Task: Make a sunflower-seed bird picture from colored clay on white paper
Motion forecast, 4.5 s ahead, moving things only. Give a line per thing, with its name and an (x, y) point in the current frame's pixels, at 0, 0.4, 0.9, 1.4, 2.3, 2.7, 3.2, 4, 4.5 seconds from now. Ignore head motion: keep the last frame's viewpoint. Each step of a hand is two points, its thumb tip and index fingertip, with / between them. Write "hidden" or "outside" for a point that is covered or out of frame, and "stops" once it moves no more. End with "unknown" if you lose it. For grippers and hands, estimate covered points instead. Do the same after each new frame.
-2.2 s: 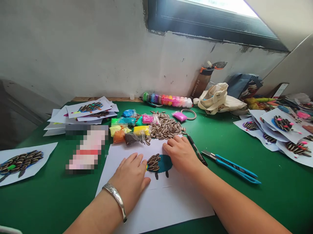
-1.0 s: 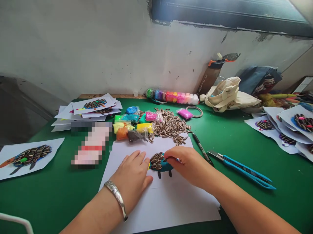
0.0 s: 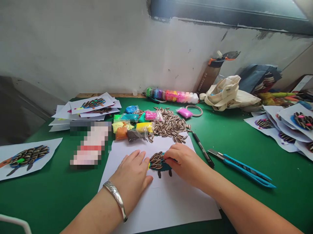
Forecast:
striped sunflower seed: hidden hidden hidden hidden hidden hidden hidden (174, 138) (168, 145)
right hand: (167, 159)/(165, 162) (165, 159)/(164, 163) (170, 157)/(168, 162) (168, 158)/(171, 166) (174, 139)/(176, 142) (177, 141)/(175, 143) (176, 138)/(173, 141) (177, 137)/(174, 138) (172, 148)/(169, 146)

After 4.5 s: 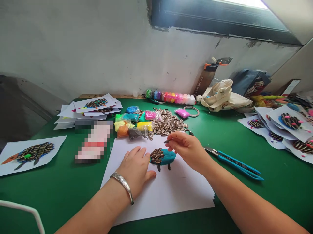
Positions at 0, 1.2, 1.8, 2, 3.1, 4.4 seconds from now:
striped sunflower seed: (166, 142) (163, 159) (162, 159) (161, 159) (163, 160) hidden
right hand: (170, 144)/(167, 142) (168, 158)/(163, 161) (167, 158)/(162, 163) (167, 158)/(162, 162) (169, 159)/(168, 165) (171, 135)/(170, 138)

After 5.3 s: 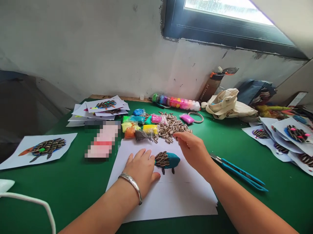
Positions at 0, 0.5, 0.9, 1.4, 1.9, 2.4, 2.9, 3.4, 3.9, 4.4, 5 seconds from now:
striped sunflower seed: hidden hidden (156, 136) (170, 162) (167, 164) (169, 165) (166, 164) (168, 164) (168, 164) hidden hidden
right hand: (180, 138)/(172, 135) (164, 136)/(161, 140) (159, 135)/(159, 137) (177, 163)/(172, 165) (173, 166)/(170, 171) (175, 164)/(173, 171) (174, 166)/(169, 171) (175, 165)/(175, 172) (174, 165)/(173, 173) (182, 153)/(181, 157) (157, 140)/(159, 144)

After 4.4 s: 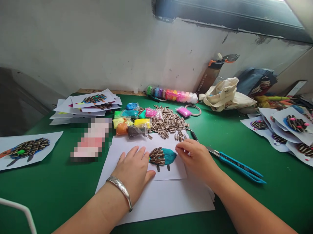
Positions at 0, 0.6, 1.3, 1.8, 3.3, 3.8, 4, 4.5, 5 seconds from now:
striped sunflower seed: hidden hidden hidden (172, 133) (162, 148) (161, 148) (162, 149) (162, 149) hidden
left hand: (151, 170)/(149, 155) (152, 172)/(148, 163) (151, 172)/(148, 161) (151, 172)/(149, 159) (150, 172)/(152, 155) stops
right hand: (178, 149)/(176, 153) (151, 136)/(153, 140) (175, 137)/(171, 141) (174, 136)/(171, 139) (166, 147)/(165, 153) (164, 148)/(164, 155) (166, 147)/(164, 149) (167, 146)/(167, 153) (167, 139)/(164, 143)

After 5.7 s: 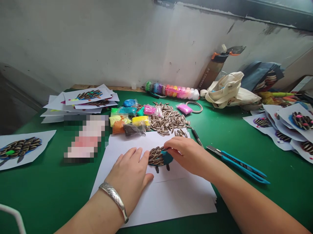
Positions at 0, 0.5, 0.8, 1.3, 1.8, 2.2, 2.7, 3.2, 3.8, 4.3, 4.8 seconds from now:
striped sunflower seed: hidden hidden hidden hidden hidden hidden hidden (169, 129) (166, 154) stops
right hand: (170, 148)/(165, 153) (169, 150)/(165, 155) (167, 149)/(167, 157) (166, 151)/(164, 156) (169, 151)/(171, 157) (170, 149)/(171, 155) (167, 134)/(165, 139) (176, 132)/(168, 130) (173, 151)/(171, 159) (174, 152)/(168, 160) (171, 152)/(168, 158)

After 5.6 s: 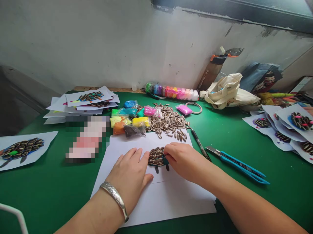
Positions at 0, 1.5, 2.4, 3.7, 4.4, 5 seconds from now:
striped sunflower seed: (170, 135) (171, 136) (165, 155) (166, 158) stops
right hand: (169, 155)/(170, 161) (175, 139)/(172, 144) (172, 155)/(172, 161) (175, 156)/(177, 163) (175, 157)/(177, 164) (173, 136)/(167, 138)

